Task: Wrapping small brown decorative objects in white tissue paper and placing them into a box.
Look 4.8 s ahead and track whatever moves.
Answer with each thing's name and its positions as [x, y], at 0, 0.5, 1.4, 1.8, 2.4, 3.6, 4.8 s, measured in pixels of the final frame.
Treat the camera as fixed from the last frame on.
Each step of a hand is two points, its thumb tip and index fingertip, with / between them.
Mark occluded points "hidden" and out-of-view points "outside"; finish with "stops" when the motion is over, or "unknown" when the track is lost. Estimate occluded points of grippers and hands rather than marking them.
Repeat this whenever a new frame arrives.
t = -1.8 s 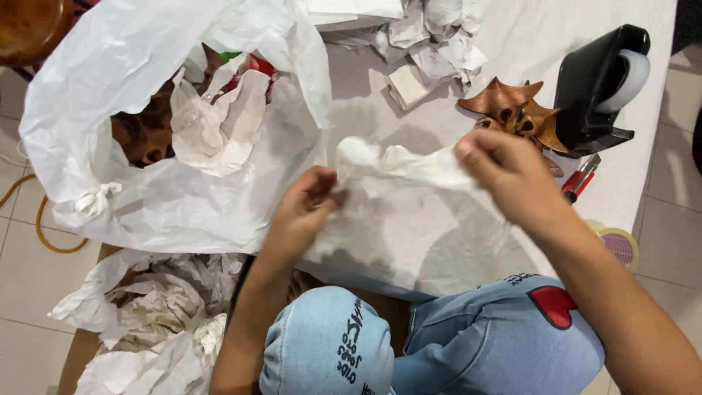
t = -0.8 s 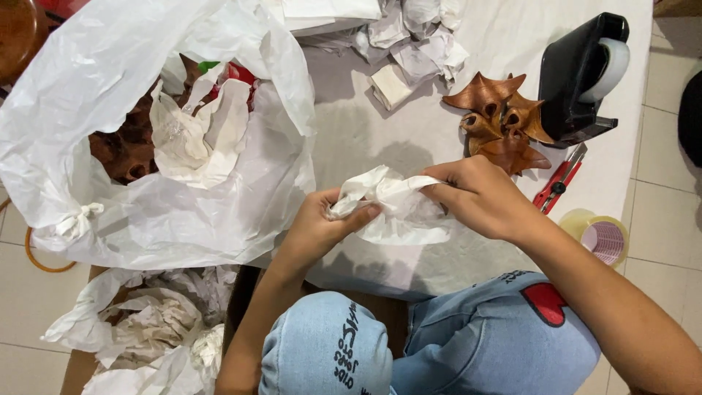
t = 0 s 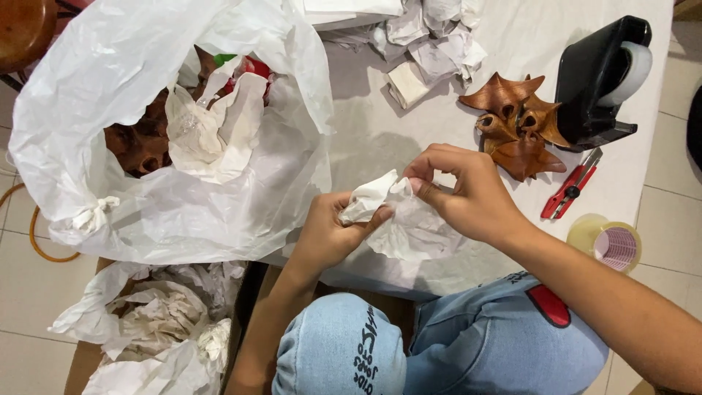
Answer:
torn white tissue strip: [399, 217] [404, 209] [406, 215] [401, 222] [418, 198] [433, 196] [412, 194]
left hand: [390, 212]/[373, 226] [387, 213]/[376, 221] [360, 177]/[363, 188] [381, 190]/[376, 200] [324, 177]/[331, 195] [307, 181]/[311, 198] [435, 243]/[432, 212]
right hand: [408, 185]/[409, 186] [424, 165]/[419, 168] [423, 185]/[421, 197] [415, 214]/[410, 194] [468, 141]/[470, 140] [523, 117]/[526, 129] [425, 184]/[435, 172]

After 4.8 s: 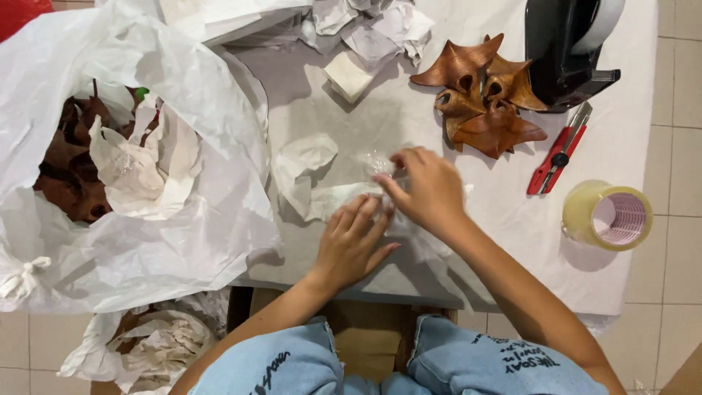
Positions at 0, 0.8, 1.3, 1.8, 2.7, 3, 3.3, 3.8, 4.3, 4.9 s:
torn white tissue strip: [367, 195] [388, 184] [406, 187] [384, 218] [334, 249] outside outside hidden hidden hidden
crumpled off-white tissue bunch: [167, 346] [167, 346] [167, 346] [167, 346] [167, 346] [167, 346] [167, 346] [168, 349] outside [126, 377]
left hand: [400, 245]/[392, 211] [393, 244]/[397, 211] [395, 237]/[383, 198] [374, 226]/[379, 214] [333, 260]/[326, 234] outside outside [165, 382]/[159, 387] outside outside
right hand: [381, 182]/[391, 167] [422, 120]/[436, 131] [548, 103]/[555, 109] [376, 213]/[387, 178] [359, 235]/[336, 215] [413, 219]/[391, 202] [390, 240]/[373, 229] [396, 243]/[387, 241] [412, 229]/[402, 227] [296, 293]/[286, 297]

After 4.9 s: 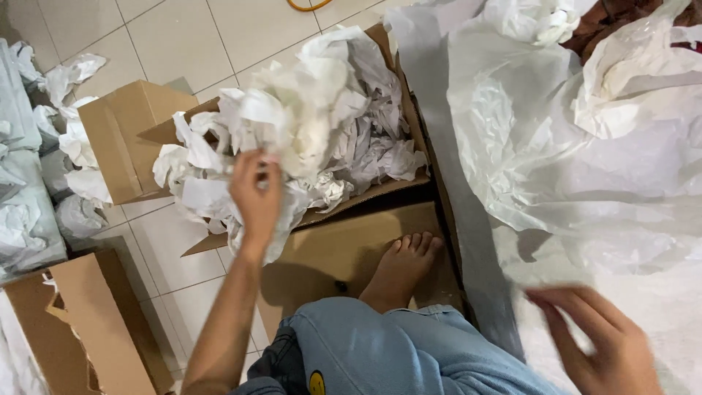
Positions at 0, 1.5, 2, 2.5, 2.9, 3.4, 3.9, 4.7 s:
large white tissue sheet: hidden [206, 174] [211, 169] [183, 96] [252, 145] [309, 156] [295, 122] [338, 167]
crumpled off-white tissue bunch: [298, 115] [308, 126] [315, 141] [373, 142] hidden hidden hidden hidden
left hand: [273, 160]/[275, 158] [278, 160]/[278, 164] [241, 155]/[244, 158] [141, 163]/[143, 167] [155, 153]/[148, 152] [218, 135]/[218, 135] [315, 165]/[305, 136] [302, 158]/[319, 161]
right hand: [537, 307]/[523, 295] [348, 161]/[321, 143] [332, 182]/[334, 189] [395, 182]/[392, 176] [350, 170]/[351, 128] [384, 143]/[395, 148] [305, 200]/[311, 209] [354, 147]/[358, 146]

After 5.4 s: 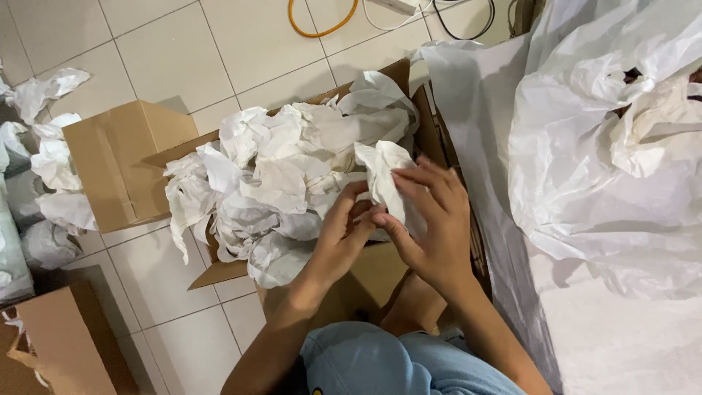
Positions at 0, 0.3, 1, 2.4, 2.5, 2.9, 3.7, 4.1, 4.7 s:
large white tissue sheet: [386, 181] [382, 192] [406, 234] outside outside [637, 377] outside [634, 383] [636, 387]
left hand: [378, 215]/[380, 185] [359, 202]/[370, 197] [341, 200]/[347, 206] [598, 340]/[578, 307] [611, 341]/[585, 299] outside [635, 394]/[661, 394] outside outside
right hand: [377, 210]/[391, 179] [414, 193]/[393, 186] [442, 183]/[436, 198] outside outside outside outside outside outside

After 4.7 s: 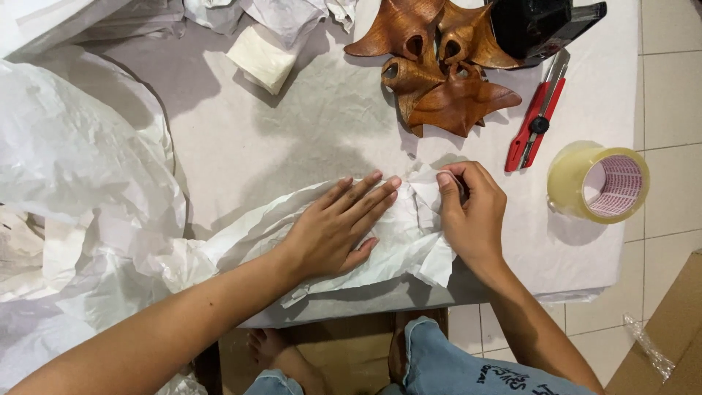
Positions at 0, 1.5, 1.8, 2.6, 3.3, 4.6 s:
large white tissue sheet: [351, 239] [354, 247] [348, 238] [342, 236] [325, 203] [315, 198]
left hand: [376, 241]/[399, 196] [356, 211]/[361, 177] [354, 182]/[356, 172] [348, 166]/[348, 164] [243, 200]/[252, 134] [353, 258]/[354, 188]
right hand: [446, 170]/[442, 172] [386, 195]/[394, 158] [384, 198]/[383, 199] [380, 195]/[367, 161] [399, 198]/[404, 155] [407, 193]/[404, 182]

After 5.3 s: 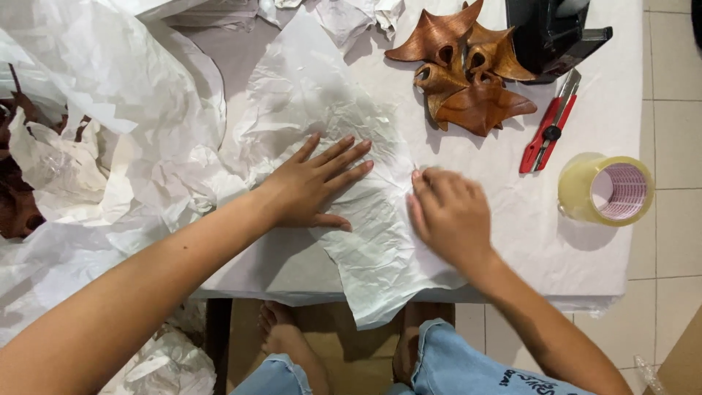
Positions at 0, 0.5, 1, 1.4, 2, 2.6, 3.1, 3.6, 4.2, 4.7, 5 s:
large white tissue sheet: [340, 176] [351, 194] [354, 175] [354, 175] [351, 172] [346, 148] [346, 133] [343, 134] [349, 127] [363, 132] [367, 134]
brown wooden manta ray figurine: [483, 106] [483, 106] [477, 106] [467, 125] [396, 229] [391, 202] hidden hidden hidden hidden hidden
left hand: [352, 228]/[373, 166] [337, 249]/[379, 196] [344, 236]/[346, 177] [343, 247]/[344, 165] [341, 301]/[374, 265] [362, 241]/[354, 232] [369, 202]/[364, 205] [367, 202]/[364, 203] [369, 184]/[369, 179] [375, 251]/[414, 207] [385, 246]/[411, 211]
right hand: [411, 196]/[414, 177] [441, 202]/[417, 197] [460, 138]/[484, 78] [449, 155]/[473, 101] [410, 301]/[409, 286] [418, 228]/[419, 225] [425, 187]/[435, 196] [417, 177]/[427, 179] [418, 181]/[431, 185] [434, 197]/[432, 192] [436, 269]/[409, 246]

